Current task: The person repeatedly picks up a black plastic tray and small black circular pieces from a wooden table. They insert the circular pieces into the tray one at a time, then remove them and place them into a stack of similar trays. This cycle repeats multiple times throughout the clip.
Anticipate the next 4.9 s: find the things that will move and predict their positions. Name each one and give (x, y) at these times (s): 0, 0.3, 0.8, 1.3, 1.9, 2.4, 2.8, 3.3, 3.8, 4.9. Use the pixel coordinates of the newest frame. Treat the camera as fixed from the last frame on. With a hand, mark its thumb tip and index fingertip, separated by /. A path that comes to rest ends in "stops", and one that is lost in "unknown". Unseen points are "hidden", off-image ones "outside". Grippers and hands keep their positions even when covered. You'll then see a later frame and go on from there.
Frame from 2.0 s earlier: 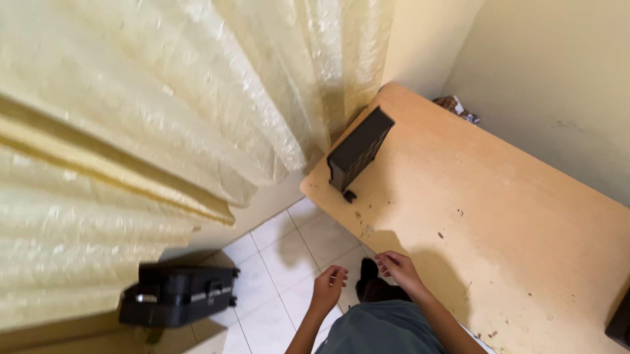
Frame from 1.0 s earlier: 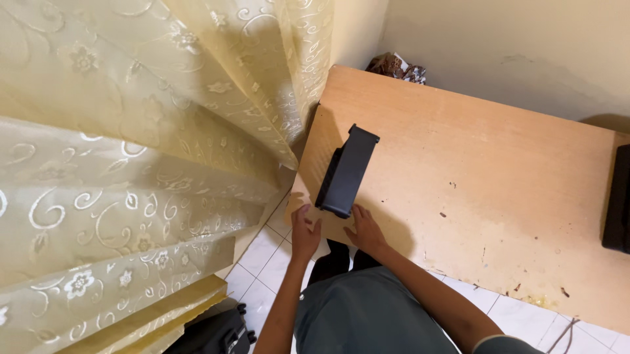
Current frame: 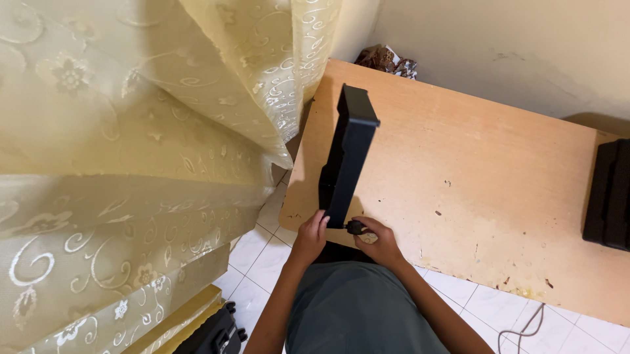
black perforated plastic tray: (348, 157) (344, 152) (349, 148) (352, 145) (349, 140) (350, 137) stops
black caster wheel: (354, 227) (351, 220) (354, 210) (354, 206) (345, 205) stops
left hand: (327, 219)/(326, 214) (324, 203)/(324, 201) (326, 187)/(326, 187) (336, 176)/(331, 170) (339, 165)/(334, 180) (340, 162)/(334, 177) stops
right hand: (356, 237)/(354, 218) (353, 231)/(351, 210) (352, 220)/(351, 201) (353, 203)/(348, 197) (350, 188)/(341, 202) (350, 187)/(343, 200) (354, 184)/(346, 198) stops

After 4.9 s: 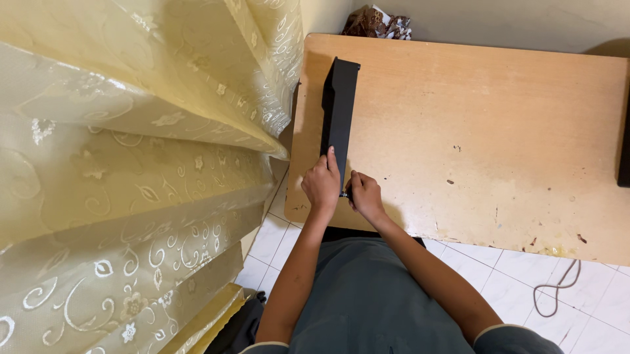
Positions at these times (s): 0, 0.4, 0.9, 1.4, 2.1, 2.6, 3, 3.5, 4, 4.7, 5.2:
black perforated plastic tray: (339, 120) (338, 120) (338, 119) (337, 119) (337, 118) (336, 120) (335, 127) (338, 152) stops
black caster wheel: (349, 192) (349, 187) (349, 188) (350, 188) (352, 190) (384, 186) (403, 202) (419, 229) (474, 286) (560, 350) (612, 324)
left hand: (332, 150)/(331, 168) (331, 149)/(332, 167) (332, 148)/(332, 165) (331, 148)/(331, 166) (332, 148)/(331, 169) (331, 150)/(330, 166) (338, 160)/(322, 154) (405, 239)/(400, 222) (473, 303)/(474, 280) outside/(574, 343) outside
right hand: (354, 171)/(348, 189) (352, 166)/(349, 182) (353, 167)/(347, 186) (354, 167)/(349, 185) (355, 171)/(349, 187) (389, 169)/(380, 182) (414, 199)/(402, 192) (420, 236)/(422, 221) (483, 299)/(482, 282) outside/(591, 351) outside

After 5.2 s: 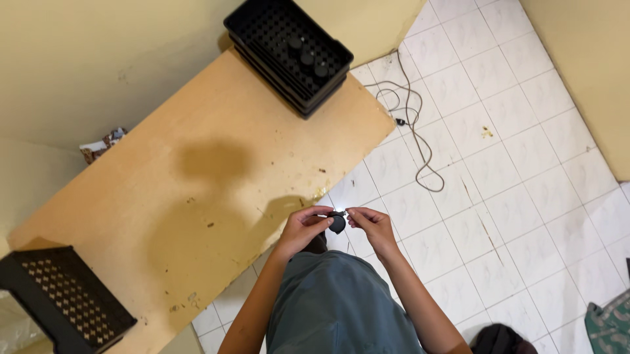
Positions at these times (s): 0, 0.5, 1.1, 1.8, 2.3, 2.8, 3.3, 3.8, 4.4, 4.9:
black caster wheel: (337, 222) (341, 164) (350, 105) (325, 18) (313, 15) (313, 17) (305, 22) stops
left hand: (330, 222)/(332, 212) (335, 160)/(336, 151) (344, 97)/(342, 93) (331, 14)/(317, 6) (319, 7)/(305, 2) (321, 9)/(306, 5) (318, 1)/outside (323, 83)/(323, 82) (324, 133)/(326, 132) (296, 228)/(299, 224)
right hand: (352, 212)/(347, 211) (357, 145)/(353, 156) (364, 92)/(359, 92) (337, 6)/(336, 3) (323, 4)/(322, 2) (324, 8)/(323, 4) (346, 3)/outside (391, 67)/(384, 64) (352, 128)/(346, 129) (311, 209)/(306, 210)

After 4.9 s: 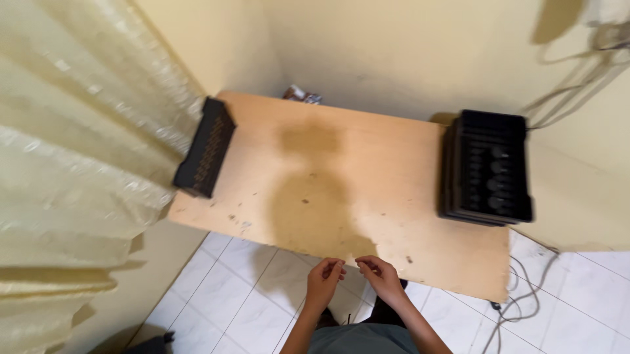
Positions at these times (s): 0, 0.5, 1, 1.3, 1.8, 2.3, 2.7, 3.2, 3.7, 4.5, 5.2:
black perforated plastic tray: (206, 148) (206, 148) (206, 148) (206, 148) (206, 148) (216, 148) (231, 158) (236, 162) (231, 157) (228, 165) (227, 168)
left hand: (339, 263)/(343, 263) (264, 283)/(269, 282) (218, 264)/(225, 262) (199, 232)/(204, 230) (182, 181)/(177, 172) (203, 185)/(209, 182) (199, 178)/(197, 171) (210, 187)/(208, 185) (211, 128)/(213, 123) (195, 142)/(198, 139) (181, 169)/(187, 160)
right hand: (361, 265)/(357, 261) (290, 269)/(287, 267) (250, 239)/(248, 239) (234, 218)/(233, 220) (221, 200)/(221, 200) (217, 183)/(231, 180) (236, 189)/(250, 186) (241, 193)/(255, 189) (222, 196)/(222, 206) (255, 195)/(259, 203) (274, 184)/(277, 184)

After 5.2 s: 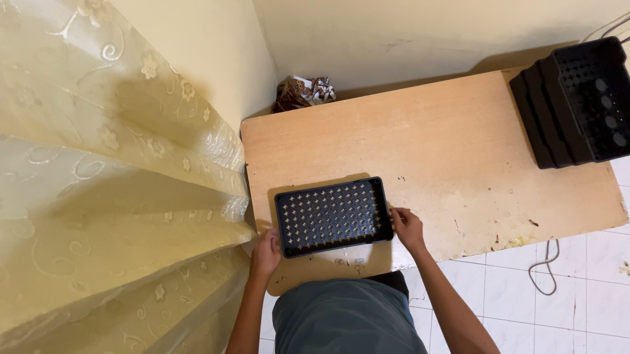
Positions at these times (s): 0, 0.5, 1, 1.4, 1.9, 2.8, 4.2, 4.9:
black perforated plastic tray: (333, 216) (337, 216) (355, 200) (359, 203) (355, 198) stops
black caster wheel: (619, 140) (619, 140) (619, 140) (619, 140) (619, 140) (619, 140) (619, 140) outside
left hand: (275, 240)/(275, 226) (289, 236)/(283, 225) (306, 222)/(301, 211) (302, 226)/(305, 223) (339, 248)/(343, 248) (492, 258)/(493, 261) outside outside
right hand: (392, 211)/(390, 208) (392, 227)/(394, 220) (410, 211)/(411, 207) (423, 218)/(414, 220) (430, 246)/(419, 247) (536, 272)/(519, 272) outside outside

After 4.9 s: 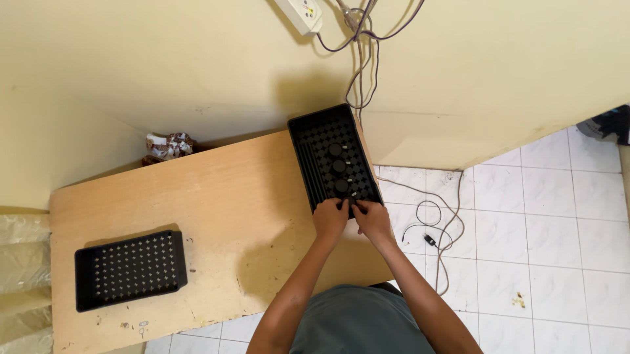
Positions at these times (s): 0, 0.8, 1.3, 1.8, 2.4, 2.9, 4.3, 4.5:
black perforated plastic tray: (131, 269) (131, 269) (131, 269) (131, 269) (137, 254) (129, 253) (96, 259) (92, 261)
black caster wheel: (346, 203) (325, 234) (267, 271) (218, 274) (207, 278) (205, 280) (116, 299) (111, 297)
left hand: (347, 200)/(342, 205) (319, 241)/(317, 238) (254, 283)/(255, 279) (182, 287)/(184, 286) (174, 280)/(168, 273) (164, 277)/(161, 271) (39, 306)/(42, 301) (27, 306)/(31, 295)
right hand: (353, 206)/(354, 203) (332, 243)/(332, 228) (269, 279)/(267, 264) (213, 281)/(216, 268) (198, 284)/(206, 271) (195, 287)/(203, 274) (97, 312)/(91, 304) (91, 309)/(87, 302)

